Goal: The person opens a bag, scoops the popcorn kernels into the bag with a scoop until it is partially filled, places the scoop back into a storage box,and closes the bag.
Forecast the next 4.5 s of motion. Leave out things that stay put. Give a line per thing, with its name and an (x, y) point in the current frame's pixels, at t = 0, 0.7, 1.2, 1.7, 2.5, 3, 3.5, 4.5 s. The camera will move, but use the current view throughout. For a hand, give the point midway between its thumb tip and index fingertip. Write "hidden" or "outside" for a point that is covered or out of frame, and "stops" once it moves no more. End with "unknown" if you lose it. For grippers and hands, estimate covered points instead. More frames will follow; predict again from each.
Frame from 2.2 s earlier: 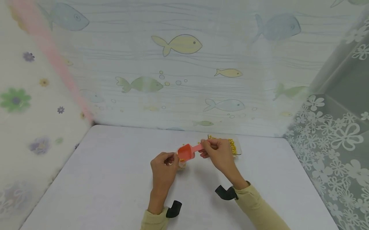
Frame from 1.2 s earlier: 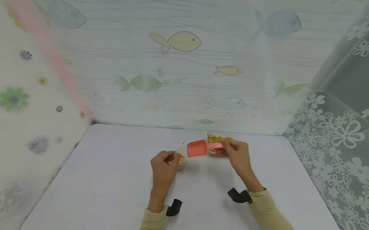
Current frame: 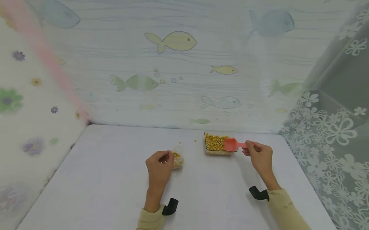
red plastic scoop: (235, 145) (227, 144) (227, 146) (227, 144) (222, 145) (201, 151) (189, 151) (187, 153)
clear plastic bag of popcorn kernels: (178, 160) (178, 159) (177, 159) (177, 160) (177, 159) (178, 160) (178, 163) (181, 168)
right hand: (244, 141) (239, 141) (238, 144) (240, 145) (236, 146) (217, 149) (204, 146) (195, 143)

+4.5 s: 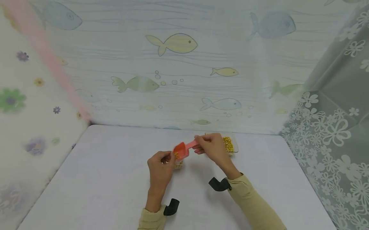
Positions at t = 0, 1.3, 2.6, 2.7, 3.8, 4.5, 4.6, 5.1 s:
red plastic scoop: (184, 149) (182, 148) (232, 148) (232, 150) (235, 153) (240, 157) stops
clear plastic bag of popcorn kernels: (178, 163) (176, 163) (181, 172) (181, 172) (180, 172) (184, 185) (184, 185) (188, 187)
left hand: (172, 153) (168, 152) (173, 166) (173, 166) (170, 166) (179, 184) (179, 187) (177, 180)
right hand: (193, 139) (187, 138) (248, 144) (248, 144) (242, 153) (188, 177) (189, 176) (194, 169)

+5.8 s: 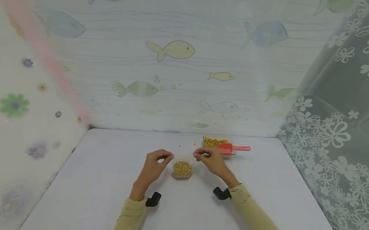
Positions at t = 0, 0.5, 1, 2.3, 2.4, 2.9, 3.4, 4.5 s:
clear plastic bag of popcorn kernels: (183, 167) (186, 161) (185, 157) (191, 163) (191, 164) (191, 163) (190, 161) hidden
left hand: (172, 157) (178, 150) (180, 146) (185, 149) stops
right hand: (193, 155) (196, 150) (194, 147) (197, 149) (197, 150) (190, 149) (195, 148) unknown

